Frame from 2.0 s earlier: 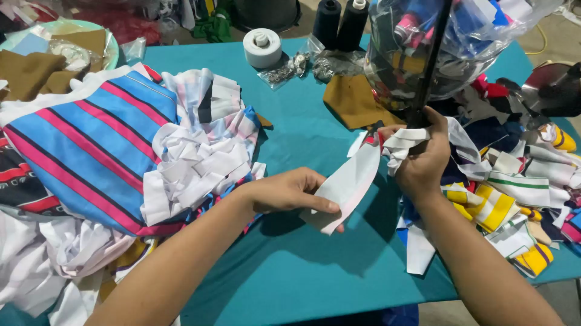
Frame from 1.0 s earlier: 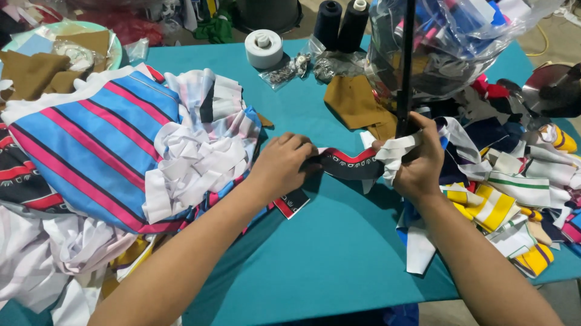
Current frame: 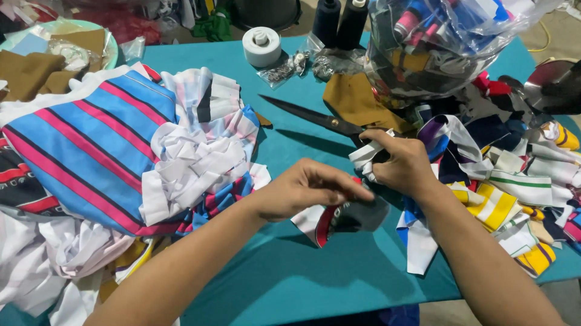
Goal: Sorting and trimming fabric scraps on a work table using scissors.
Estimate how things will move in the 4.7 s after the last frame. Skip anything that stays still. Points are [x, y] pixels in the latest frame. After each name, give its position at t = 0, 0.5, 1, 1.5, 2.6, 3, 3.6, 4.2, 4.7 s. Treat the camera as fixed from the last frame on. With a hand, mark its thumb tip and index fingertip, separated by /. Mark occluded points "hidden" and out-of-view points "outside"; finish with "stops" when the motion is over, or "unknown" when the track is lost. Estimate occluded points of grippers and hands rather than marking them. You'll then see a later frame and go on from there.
large black scissors: [334, 123] [338, 138] [337, 144] [329, 142] stops
black and red patterned fabric strip: [345, 216] [317, 161] [317, 164] [323, 165] [361, 155] [375, 121] [368, 129] [368, 139] [344, 166]
white fabric trimming: [366, 158] [367, 166] [369, 169] hidden hidden [334, 180] stops
left hand: [344, 196]/[368, 190] [308, 148]/[322, 130] [311, 157]/[323, 137] [323, 162]/[333, 133] [344, 194]/[342, 194] [345, 186]/[339, 191] [342, 190]/[341, 177] [356, 216]/[375, 203] [329, 148]/[340, 151]
right hand: [376, 163]/[362, 137] [371, 172]/[358, 146] [377, 175]/[358, 154] [337, 169]/[334, 155] [370, 159]/[369, 121] [389, 140]/[395, 107] [388, 134]/[390, 109] [390, 134]/[377, 105] [366, 167]/[345, 135]

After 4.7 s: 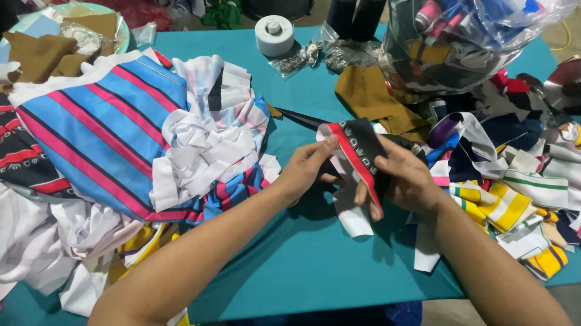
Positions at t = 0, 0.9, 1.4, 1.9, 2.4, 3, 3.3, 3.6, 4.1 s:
black and red patterned fabric strip: [354, 158] [329, 150] [319, 134] [320, 133] [325, 127] [336, 147] [332, 153] [334, 156] [354, 164]
left hand: [339, 140]/[350, 144] [304, 122]/[317, 113] [294, 117]/[289, 101] [274, 102]/[269, 101] [271, 101]/[238, 85] [267, 149]/[269, 150] [263, 147]/[266, 146] [268, 154]/[274, 149] [289, 189]/[297, 185]
right hand: [378, 161]/[356, 127] [340, 168]/[335, 171] [352, 160]/[353, 164] [362, 159]/[361, 161] [374, 154]/[372, 155] [399, 144]/[399, 146] [398, 145]/[393, 138] [399, 143]/[397, 140] [411, 125]/[417, 125]

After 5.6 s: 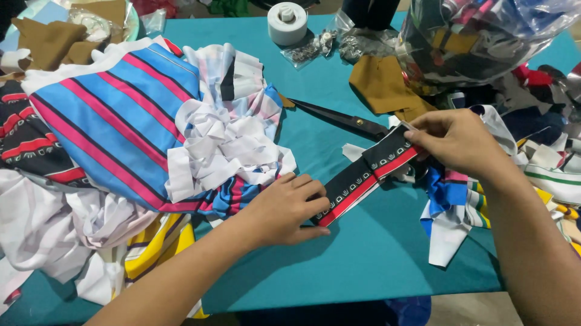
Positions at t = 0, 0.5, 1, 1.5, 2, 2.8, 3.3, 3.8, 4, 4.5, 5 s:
black and red patterned fabric strip: [365, 176] [376, 169] [376, 168] [367, 182] [362, 188] [331, 217] [338, 213] [340, 216] stops
left hand: [329, 236]/[326, 208] [321, 222]/[326, 212] [320, 222]/[325, 209] [323, 248]/[326, 236] [329, 237]/[344, 217] [316, 212]/[318, 197] [321, 221]/[315, 212] [318, 224]/[320, 215] [316, 226]/[319, 213] [314, 231]/[320, 228] [308, 236]/[318, 240]
right hand: [410, 135]/[405, 132] [431, 121]/[430, 122] [426, 121]/[429, 120] [410, 128]/[405, 126] [393, 145]/[389, 140] [344, 199]/[339, 194] [347, 184]/[339, 179] [354, 182]/[348, 180] [355, 169]/[352, 169] [358, 186]/[364, 192] [359, 188]/[356, 188]

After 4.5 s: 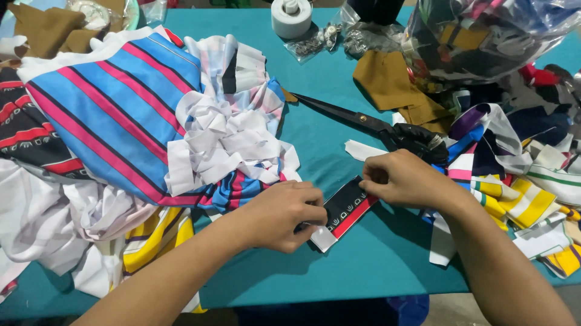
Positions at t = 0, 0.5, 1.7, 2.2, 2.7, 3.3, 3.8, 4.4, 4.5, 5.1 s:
black and red patterned fabric strip: [345, 211] [345, 210] [342, 219] [340, 221] [330, 218] [335, 203] [329, 196] [327, 186] stops
left hand: [316, 228]/[322, 225] [309, 233]/[320, 237] [333, 225]/[341, 216] [330, 225]/[334, 216] [340, 210]/[342, 181] [332, 191]/[334, 181] [321, 182]/[325, 176] [321, 181]/[319, 173] [323, 179]/[321, 170] [321, 177]/[331, 183]
right hand: [360, 183]/[366, 189] [362, 185]/[358, 185] [350, 196]/[349, 189] [350, 201]/[347, 193] [342, 211]/[336, 194] [339, 189]/[334, 186] [336, 187]/[330, 174] [338, 188]/[331, 163] [335, 180]/[328, 170] [338, 177]/[332, 167]

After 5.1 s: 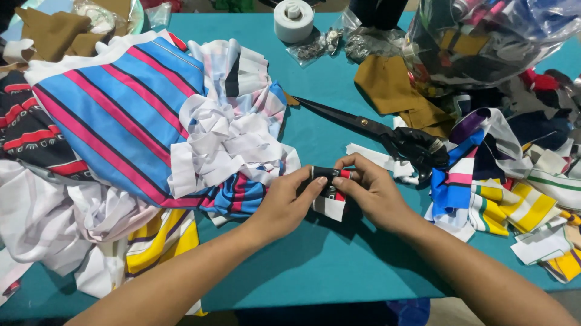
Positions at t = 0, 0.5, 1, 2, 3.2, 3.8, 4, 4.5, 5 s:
black and red patterned fabric strip: [331, 188] [337, 206] [328, 186] [329, 187] [329, 186] [330, 183] [329, 181] stops
left hand: [321, 179]/[331, 185] [332, 192]/[341, 195] [320, 177]/[333, 181] [319, 178]/[336, 183] [323, 185]/[324, 182] [327, 187]/[328, 175] [322, 185]/[324, 177] [323, 185]/[319, 169] [329, 186]/[326, 176]
right hand: [338, 180]/[332, 170] [342, 177]/[331, 156] [334, 183]/[330, 174] [334, 184]/[331, 170] [332, 194]/[328, 172] [331, 191]/[328, 178] [330, 190]/[324, 175] [334, 194]/[322, 175] [335, 184]/[332, 168]

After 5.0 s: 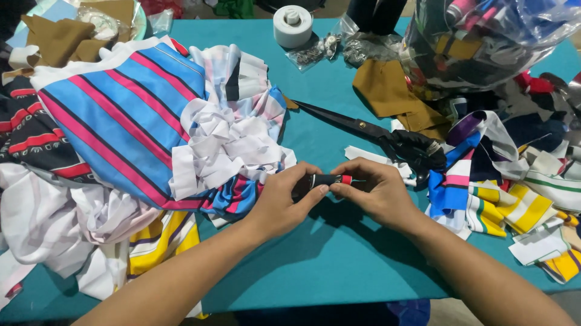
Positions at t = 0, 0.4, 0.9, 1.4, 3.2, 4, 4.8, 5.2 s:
blue, pink and white fabric strip: [449, 188] [449, 188] [449, 188] [449, 188] [449, 188] [470, 186] [468, 189] [405, 178]
left hand: [328, 188]/[324, 179] [327, 182]/[323, 187] [325, 174]/[311, 195] [328, 185]/[319, 200] [325, 192]/[314, 203] [384, 186]/[372, 184] [417, 195]/[430, 196] [364, 186]/[362, 194]
right hand: [334, 187]/[331, 171] [330, 187]/[322, 179] [325, 191]/[317, 186] [334, 187]/[325, 180] unknown

